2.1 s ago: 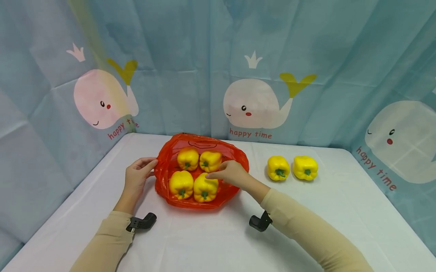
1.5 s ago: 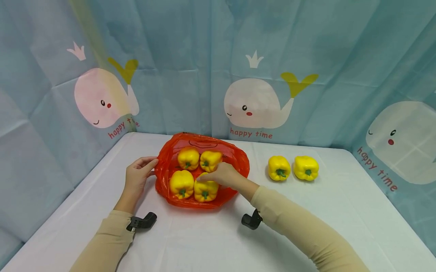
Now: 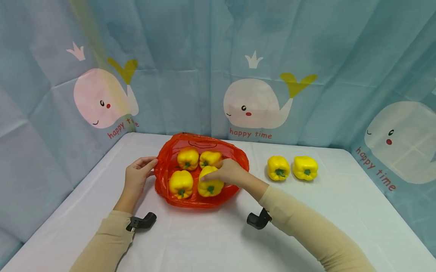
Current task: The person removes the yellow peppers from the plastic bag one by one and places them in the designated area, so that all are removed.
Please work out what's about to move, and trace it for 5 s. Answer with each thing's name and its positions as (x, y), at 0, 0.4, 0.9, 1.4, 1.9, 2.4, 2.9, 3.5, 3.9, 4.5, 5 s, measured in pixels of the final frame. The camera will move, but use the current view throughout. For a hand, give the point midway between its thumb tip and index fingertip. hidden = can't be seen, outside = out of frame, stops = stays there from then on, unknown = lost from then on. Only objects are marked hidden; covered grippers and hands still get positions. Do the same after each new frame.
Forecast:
yellow bell pepper: (211, 183) (224, 177) (250, 176) (270, 180) (291, 181) (318, 185) (341, 184) (343, 175) (341, 173) stops
right hand: (203, 177) (217, 168) (244, 168) (265, 171) (288, 173) (316, 178) (340, 176) (342, 168) (340, 167) (335, 166) (337, 167)

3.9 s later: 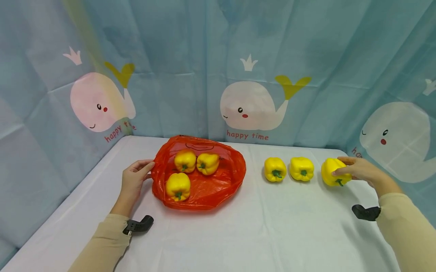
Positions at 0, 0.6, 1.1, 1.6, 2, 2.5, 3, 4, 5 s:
right hand: (336, 167) (331, 166) (333, 167) (333, 165) (336, 156) (323, 147) (297, 152) (250, 157) (212, 168)

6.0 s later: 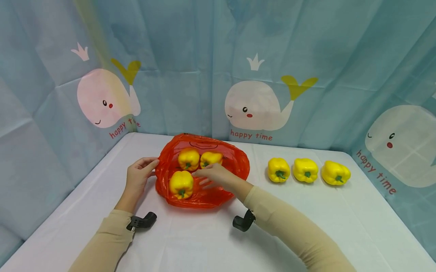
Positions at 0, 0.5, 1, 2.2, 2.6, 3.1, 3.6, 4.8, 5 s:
yellow bell pepper: (182, 184) (182, 184) (181, 185) (182, 183) (193, 176) (208, 175) (229, 176) (273, 192) (278, 195)
right hand: (188, 176) (185, 180) (181, 180) (185, 176) (197, 170) (211, 169) (232, 172) (277, 191) (283, 195)

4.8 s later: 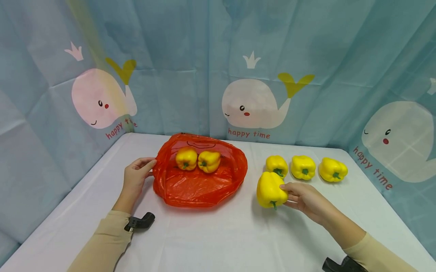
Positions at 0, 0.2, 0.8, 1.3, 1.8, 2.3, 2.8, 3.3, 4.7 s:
yellow bell pepper: (271, 190) (277, 193) (285, 202) (286, 202) (287, 203) (286, 202) stops
right hand: (276, 189) (281, 193) (290, 202) (292, 202) (293, 200) (294, 196) (282, 175) (249, 167) (214, 158)

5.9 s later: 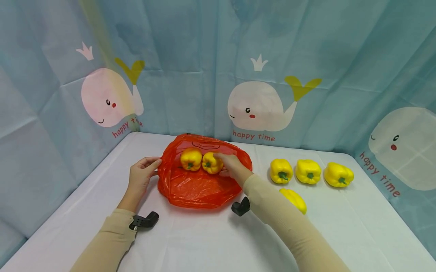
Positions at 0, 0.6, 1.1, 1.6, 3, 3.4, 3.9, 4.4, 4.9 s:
yellow bell pepper: (213, 162) (211, 163) (215, 164) (226, 172) (280, 176) (297, 179) (310, 182) (321, 190) (326, 194)
right hand: (215, 156) (214, 158) (218, 159) (230, 167) (286, 172) (304, 176) (318, 182) (329, 189) (333, 193)

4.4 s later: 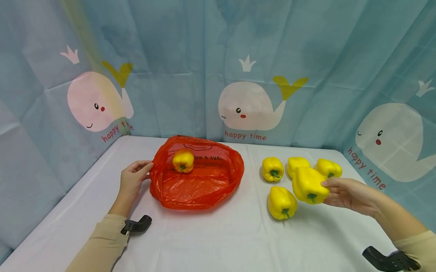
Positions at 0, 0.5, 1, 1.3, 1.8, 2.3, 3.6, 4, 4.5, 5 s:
yellow bell pepper: (311, 186) (316, 191) (316, 196) (315, 198) (315, 196) (314, 197) (310, 196) stops
right hand: (319, 185) (323, 189) (324, 194) (322, 195) (323, 195) (320, 195) (300, 168) (268, 165) (236, 163) (211, 161)

